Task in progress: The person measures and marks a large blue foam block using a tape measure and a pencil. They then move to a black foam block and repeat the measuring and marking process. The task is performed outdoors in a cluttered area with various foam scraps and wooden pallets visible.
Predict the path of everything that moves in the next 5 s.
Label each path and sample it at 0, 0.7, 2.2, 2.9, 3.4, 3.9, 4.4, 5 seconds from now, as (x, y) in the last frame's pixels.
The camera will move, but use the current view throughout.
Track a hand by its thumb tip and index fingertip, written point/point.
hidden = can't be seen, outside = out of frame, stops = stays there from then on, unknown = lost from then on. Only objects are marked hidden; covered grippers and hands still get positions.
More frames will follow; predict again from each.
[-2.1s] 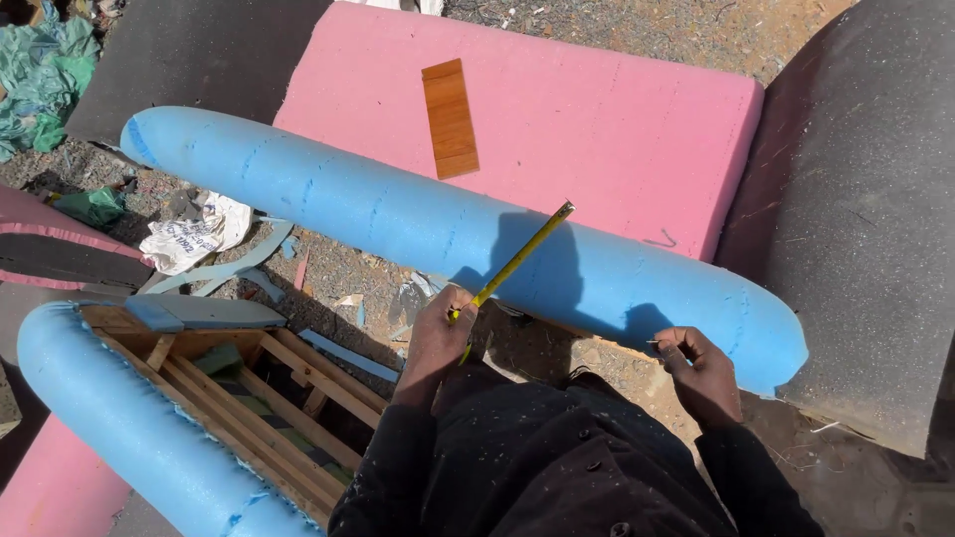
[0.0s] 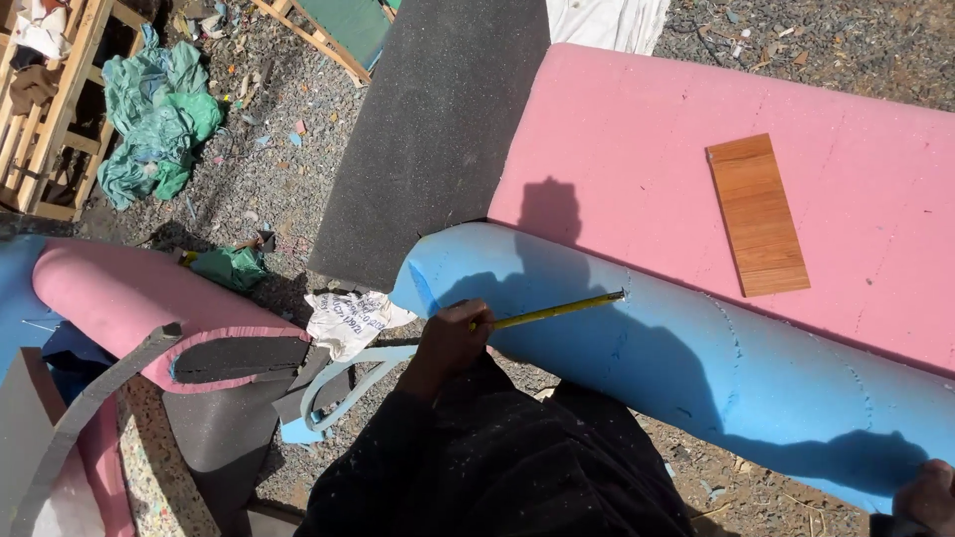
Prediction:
yellow tape measure: (537, 315) (415, 266) (475, 238) (510, 248) (549, 268) (552, 262) (537, 257) (536, 257)
left hand: (489, 325)/(488, 316) (373, 267)/(370, 268) (457, 225)/(459, 228) (484, 237)/(494, 245) (525, 254)/(524, 258) (524, 248)/(526, 258) stops
right hand: (892, 404)/(895, 410) (538, 316)/(548, 324) (568, 302)/(568, 310) (557, 295)/(555, 308) (557, 285)/(553, 299) (547, 293)/(549, 294) (545, 257)/(542, 257) (544, 263)/(544, 270)

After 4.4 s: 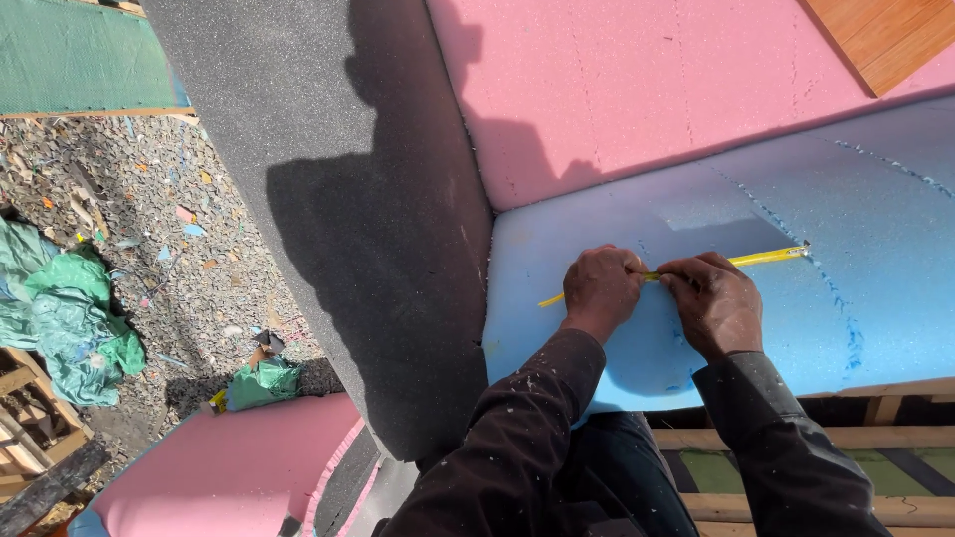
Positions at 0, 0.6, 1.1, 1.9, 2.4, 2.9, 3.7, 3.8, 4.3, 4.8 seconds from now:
yellow tape measure: (652, 274) (651, 276) (595, 265) (595, 268) (595, 269) (630, 306) (711, 351) (709, 350) (704, 329) (693, 323)
small metal nail: hidden hidden hidden (648, 263) (661, 285) (701, 371) (715, 382) (699, 365) hidden hidden
left hand: (634, 272)/(644, 273) (631, 273)/(644, 276) (555, 281)/(559, 285) (557, 282)/(562, 287) (556, 284)/(562, 289) (586, 306)/(596, 312) (663, 353)/(666, 353) (662, 354)/(664, 349) (652, 340)/(654, 339) (647, 341)/(646, 338)
right hand: (671, 277)/(662, 274) (671, 282)/(667, 282) (659, 252)/(654, 249) (659, 263)/(656, 263) (674, 288)/(667, 284) (711, 378)/(702, 375) (727, 395)/(723, 388) (709, 372)/(710, 366) (691, 361)/(693, 363) (691, 350)/(692, 353)

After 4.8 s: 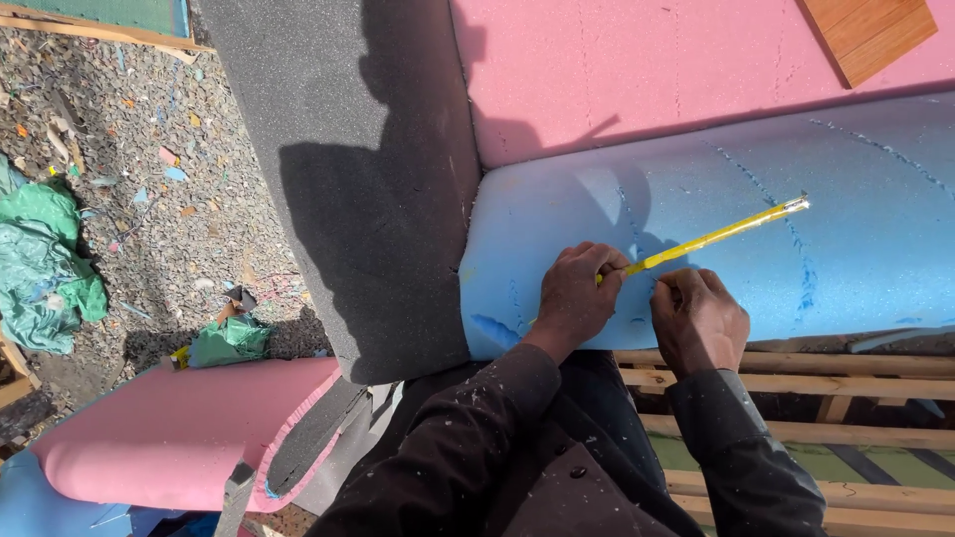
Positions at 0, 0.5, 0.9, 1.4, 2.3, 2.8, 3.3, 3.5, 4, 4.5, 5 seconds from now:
yellow tape measure: (668, 255) (670, 295) (668, 311) (693, 347) (684, 327) (675, 312) (638, 311) (637, 318) (598, 303) (532, 257) (536, 250)
small metal nail: hidden hidden hidden (656, 417) hidden hidden (662, 348) (664, 340) hidden hidden hidden
left hand: (623, 273)/(622, 270) (621, 297)/(623, 293) (621, 310)/(623, 305) (632, 339)/(642, 341) (630, 322)/(632, 317) (626, 321)/(623, 318) (585, 324)/(585, 325) (584, 328)/(584, 328) (547, 316)/(549, 319) (482, 254)/(485, 258) (494, 250)/(500, 252)
right hand: (664, 290)/(665, 294) (667, 342)/(674, 348) (660, 352)/(664, 359) (658, 425)/(654, 424) (660, 343)/(666, 351) (654, 356)/(658, 364) (661, 356)/(665, 366) (667, 349)/(667, 360) (673, 370)/(673, 370) (667, 336)/(663, 324) (620, 318)/(619, 308)

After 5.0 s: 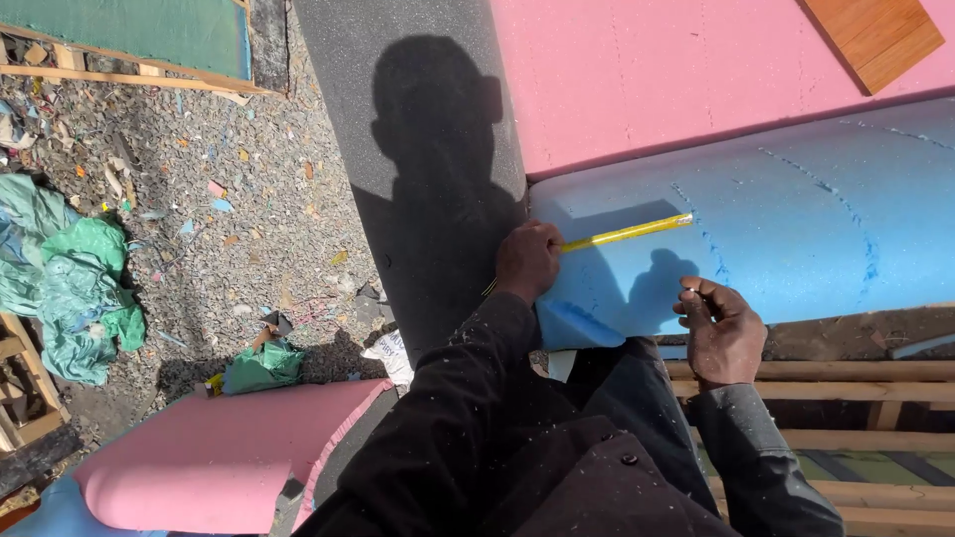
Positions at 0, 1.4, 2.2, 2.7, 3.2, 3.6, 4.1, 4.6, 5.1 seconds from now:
yellow tape measure: (594, 240) (594, 217) (597, 222) (593, 222) (596, 225) (596, 227) (575, 236) (588, 205) (553, 163)
small metal nail: hidden hidden hidden (717, 237) (714, 232) (691, 224) hidden hidden hidden
left hand: (554, 242)/(559, 244) (558, 233)/(559, 230) (559, 235)/(561, 235) (555, 230)/(561, 233) (559, 234)/(567, 232) (561, 232)/(569, 232) (565, 237)/(567, 234) (564, 212)/(568, 214) (528, 187)/(531, 187)
right hand: (688, 290)/(686, 281) (701, 209)/(695, 205) (710, 225)/(702, 219) (724, 235)/(723, 231) (727, 233)/(721, 229) (699, 221)/(692, 218) (584, 226)/(579, 224) (591, 248)/(585, 247) (588, 246)/(581, 244)

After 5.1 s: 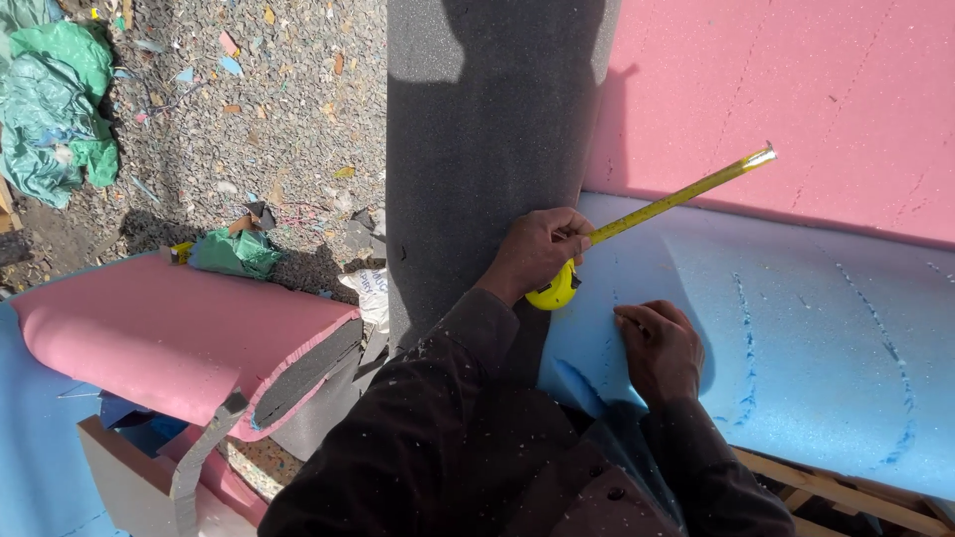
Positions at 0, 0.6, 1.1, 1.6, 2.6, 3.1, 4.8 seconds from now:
yellow tape measure: (627, 222) (622, 227) (622, 225) (624, 227) (626, 227) (624, 223) (719, 203)
left hand: (588, 238)/(591, 237) (589, 240)/(592, 237) (590, 240)/(594, 239) (595, 240)/(595, 242) (597, 236)/(598, 241) (594, 239)/(597, 238) (690, 195)/(692, 199)
right hand: (623, 318)/(617, 311) (617, 335)/(612, 327) (617, 340)/(613, 331) (624, 250)/(621, 246) (626, 274)/(620, 270) (616, 380)/(614, 364) unknown

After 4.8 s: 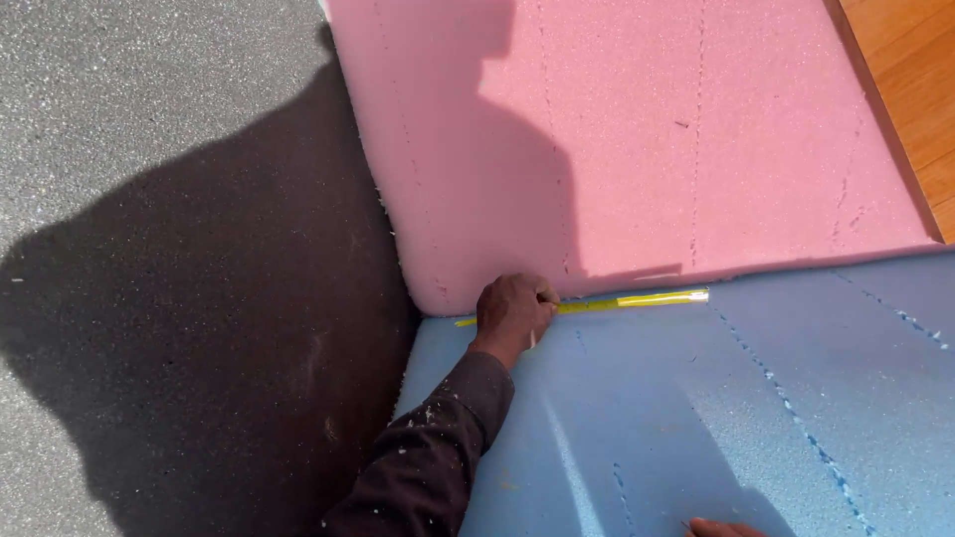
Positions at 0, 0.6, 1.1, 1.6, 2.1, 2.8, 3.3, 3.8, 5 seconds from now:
yellow tape measure: (588, 306) (587, 303) (583, 304) (578, 306) (570, 300) (575, 272) (578, 273) (598, 364) (578, 362)
small metal nail: hidden hidden (674, 362) hidden hidden hidden (595, 329) (596, 436) hidden
left hand: (549, 306)/(554, 308) (553, 303)/(557, 306) (538, 311)/(545, 310) (538, 306)/(535, 282) (535, 296)/(543, 297) (539, 292)/(548, 290) (537, 297)/(546, 299) (549, 357)/(558, 362) (557, 357)/(563, 361)

